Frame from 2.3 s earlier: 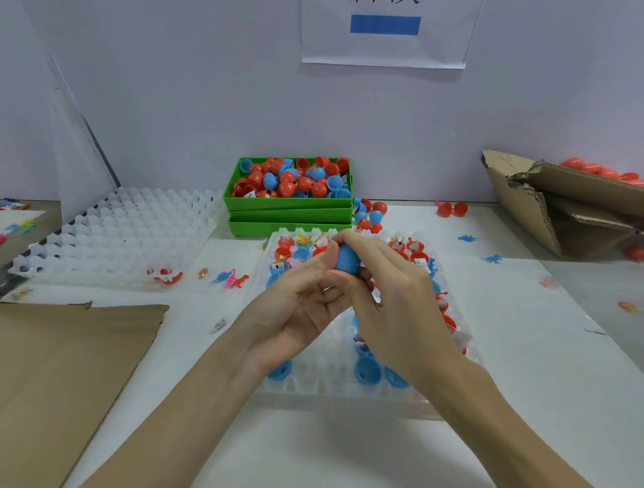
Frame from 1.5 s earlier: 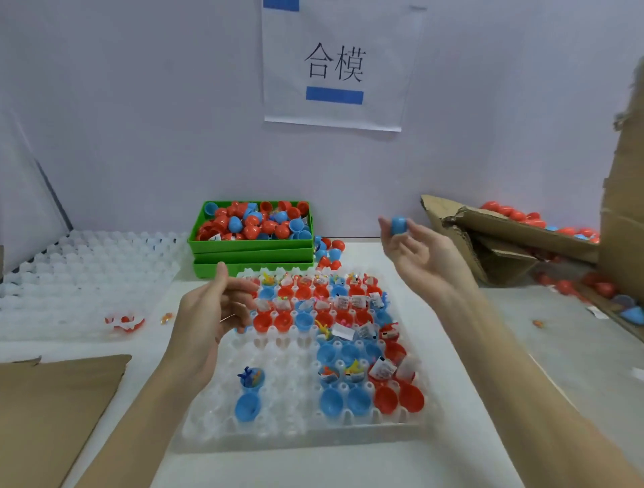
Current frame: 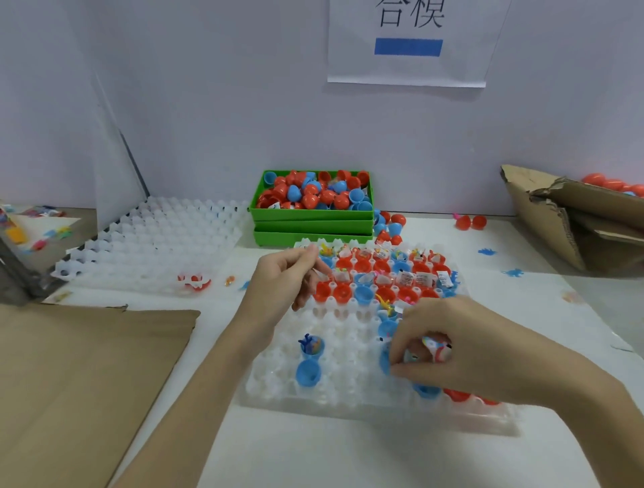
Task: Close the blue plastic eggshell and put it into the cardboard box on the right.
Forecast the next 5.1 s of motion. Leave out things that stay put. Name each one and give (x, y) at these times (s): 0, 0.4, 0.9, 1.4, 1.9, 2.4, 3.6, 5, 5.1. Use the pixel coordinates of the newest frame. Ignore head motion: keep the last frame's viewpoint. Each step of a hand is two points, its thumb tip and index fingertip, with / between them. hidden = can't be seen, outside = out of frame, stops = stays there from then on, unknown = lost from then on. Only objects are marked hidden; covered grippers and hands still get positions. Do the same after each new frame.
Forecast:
blue plastic eggshell: (388, 358) (369, 304) (383, 283) (385, 280) (383, 269) (378, 272) (410, 262) (420, 280) (428, 278)
left hand: (314, 244)/(329, 277) (358, 276)/(370, 277) (373, 279)/(376, 267) (376, 296)/(382, 277) (375, 282)/(370, 261) (374, 284)/(367, 251) (388, 279)/(385, 247) (368, 264)/(384, 264) (371, 263)/(384, 264)
right hand: (392, 372)/(386, 363) (395, 317)/(377, 308) (392, 286)/(391, 281) (397, 276)/(399, 258) (391, 280)/(391, 259) (388, 281)/(384, 264) (386, 273)/(355, 254) (369, 291)/(374, 247) (370, 291)/(375, 247)

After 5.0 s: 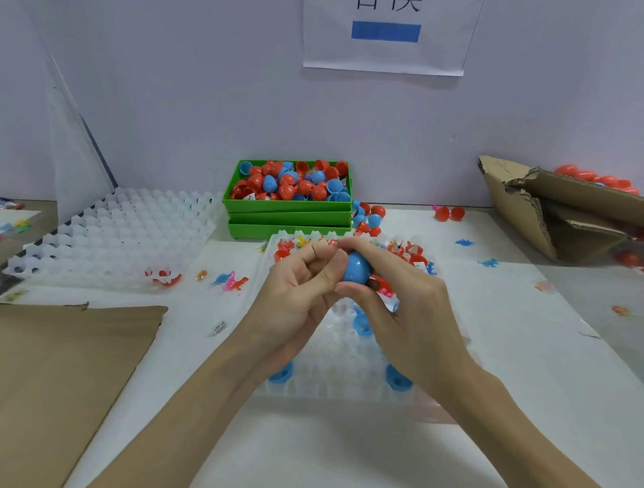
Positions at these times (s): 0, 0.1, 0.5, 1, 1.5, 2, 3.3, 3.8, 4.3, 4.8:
blue plastic eggshell: (355, 268) (357, 267) (362, 267) (519, 134) (603, 175) stops
blue plastic eggshell: (282, 372) (282, 372) (282, 372) (282, 372) (282, 372) (282, 372) (278, 358) (318, 295) (319, 296) (327, 284)
small folded paper slip: (218, 328) (218, 328) (218, 328) (218, 328) (218, 328) hidden hidden (302, 253) (327, 275) (345, 262)
left hand: (339, 255)/(357, 255) (342, 254)/(356, 255) (341, 248)/(357, 258) (230, 216)/(261, 242) (215, 235)/(213, 251) (222, 324)/(220, 318) (284, 260)/(276, 261) (309, 256)/(304, 242) (327, 279)/(332, 270) (323, 265)/(337, 247)
right hand: (340, 283)/(346, 237) (341, 283)/(347, 238) (348, 278)/(349, 245) (517, 129)/(496, 135) (423, 226)/(401, 218) (380, 261)/(353, 263) (285, 345)/(267, 321) (324, 295)/(327, 271) (329, 293)/(331, 273) (345, 272)/(340, 247)

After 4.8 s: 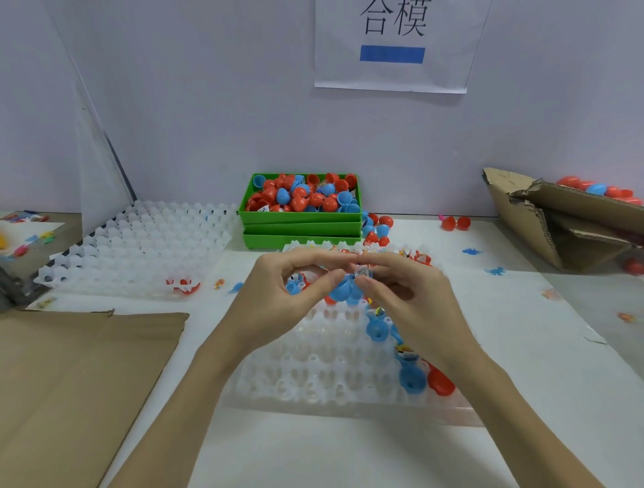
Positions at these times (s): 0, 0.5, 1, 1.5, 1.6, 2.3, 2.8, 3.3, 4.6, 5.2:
blue plastic eggshell: (346, 291) (351, 284) (354, 285) (356, 281) (359, 275) (352, 283) (351, 273) (352, 267) stops
left hand: (339, 274)/(352, 257) (365, 281)/(361, 237) (349, 270)/(351, 258) (352, 270)/(352, 261) (351, 269)/(354, 260) (346, 268)/(355, 270) (351, 275)/(361, 264) (357, 278)/(350, 249) (356, 272)/(351, 251) (359, 273)/(353, 251)
right hand: (360, 280)/(355, 256) (365, 274)/(361, 252) (351, 285)/(352, 256) (348, 287)/(350, 253) (349, 283)/(354, 247) (346, 289)/(354, 275) (354, 279)/(364, 261) (355, 289)/(358, 274) (358, 281)/(362, 247) (361, 283)/(361, 234)

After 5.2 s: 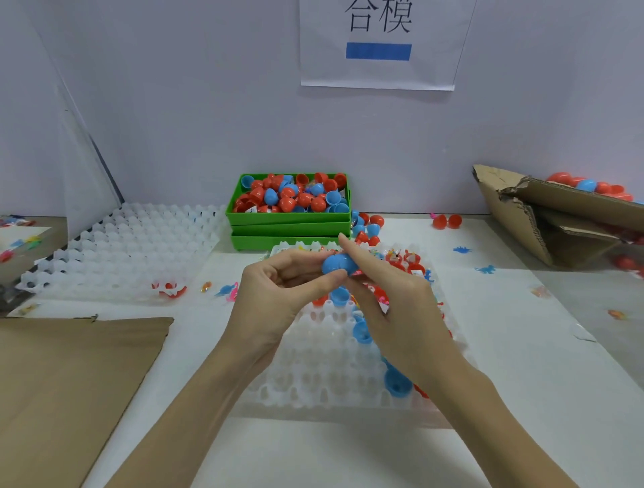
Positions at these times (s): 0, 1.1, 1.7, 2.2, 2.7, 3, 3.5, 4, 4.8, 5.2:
blue plastic eggshell: (339, 265) (352, 265) (351, 270) (342, 273) (343, 281) (339, 285) (338, 280) (344, 275) (576, 171) hidden
left hand: (341, 274)/(336, 252) (344, 268)/(349, 241) (339, 270)/(347, 252) (327, 254)/(362, 265) (339, 259)/(366, 279) (350, 284)/(364, 289) (336, 265)/(359, 271) (330, 252)/(363, 275) (278, 237)/(315, 272) (273, 256)/(284, 261)
right hand: (344, 284)/(344, 234) (341, 282)/(344, 230) (339, 288)/(347, 236) (333, 291)/(331, 261) (326, 298)/(331, 280) (333, 302)/(336, 298) (327, 293)/(330, 251) (326, 286)/(332, 262) (445, 206)/(427, 196) (420, 263)/(395, 257)

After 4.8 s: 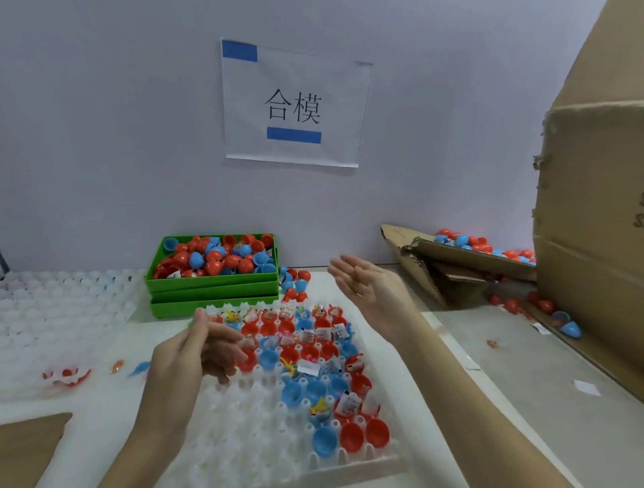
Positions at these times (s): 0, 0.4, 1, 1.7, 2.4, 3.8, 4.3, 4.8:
blue plastic eggshell: (201, 364) (201, 364) (203, 366) (263, 345) (271, 353) (253, 337) (263, 340) (260, 341)
left hand: (202, 311)/(241, 342) (198, 328)/(210, 332) (223, 365)/(218, 351) (266, 355)/(268, 331) (272, 353)/(268, 336) (261, 339)/(254, 317) (268, 344)/(267, 320) (262, 345)/(262, 319)
right hand: (356, 267)/(341, 260) (338, 321)/(316, 318) (339, 317)/(317, 316) (286, 339)/(279, 307) (290, 335)/(279, 341) (273, 345)/(269, 336) (277, 341)/(275, 331) (270, 344)/(271, 329)

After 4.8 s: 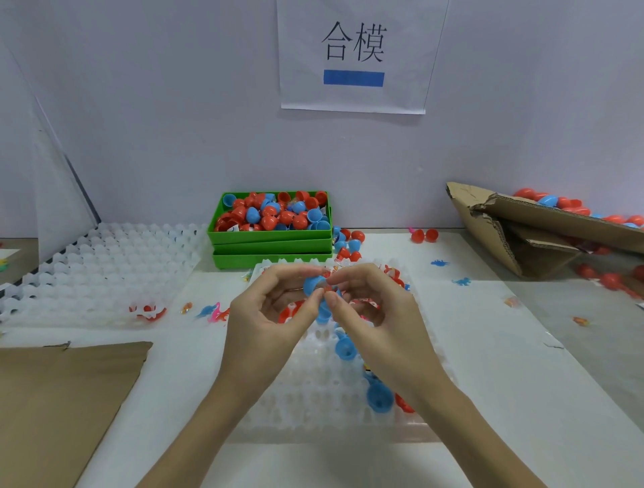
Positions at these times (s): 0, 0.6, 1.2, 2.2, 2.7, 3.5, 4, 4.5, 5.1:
blue plastic eggshell: (318, 288) (332, 283) (321, 287) (335, 284) stops
left hand: (318, 293)/(318, 268) (323, 293)/(329, 264) (315, 286)/(312, 266) (329, 301)/(324, 268) (330, 305)/(321, 273) (328, 306)/(323, 267) (322, 296)/(321, 265) (328, 305)/(325, 267) (328, 295)/(328, 268)
right hand: (326, 294)/(328, 279) (328, 292)/(340, 270) (319, 300)/(325, 271) (333, 290)/(355, 242) (347, 276)/(337, 263) (341, 282)/(339, 266) stops

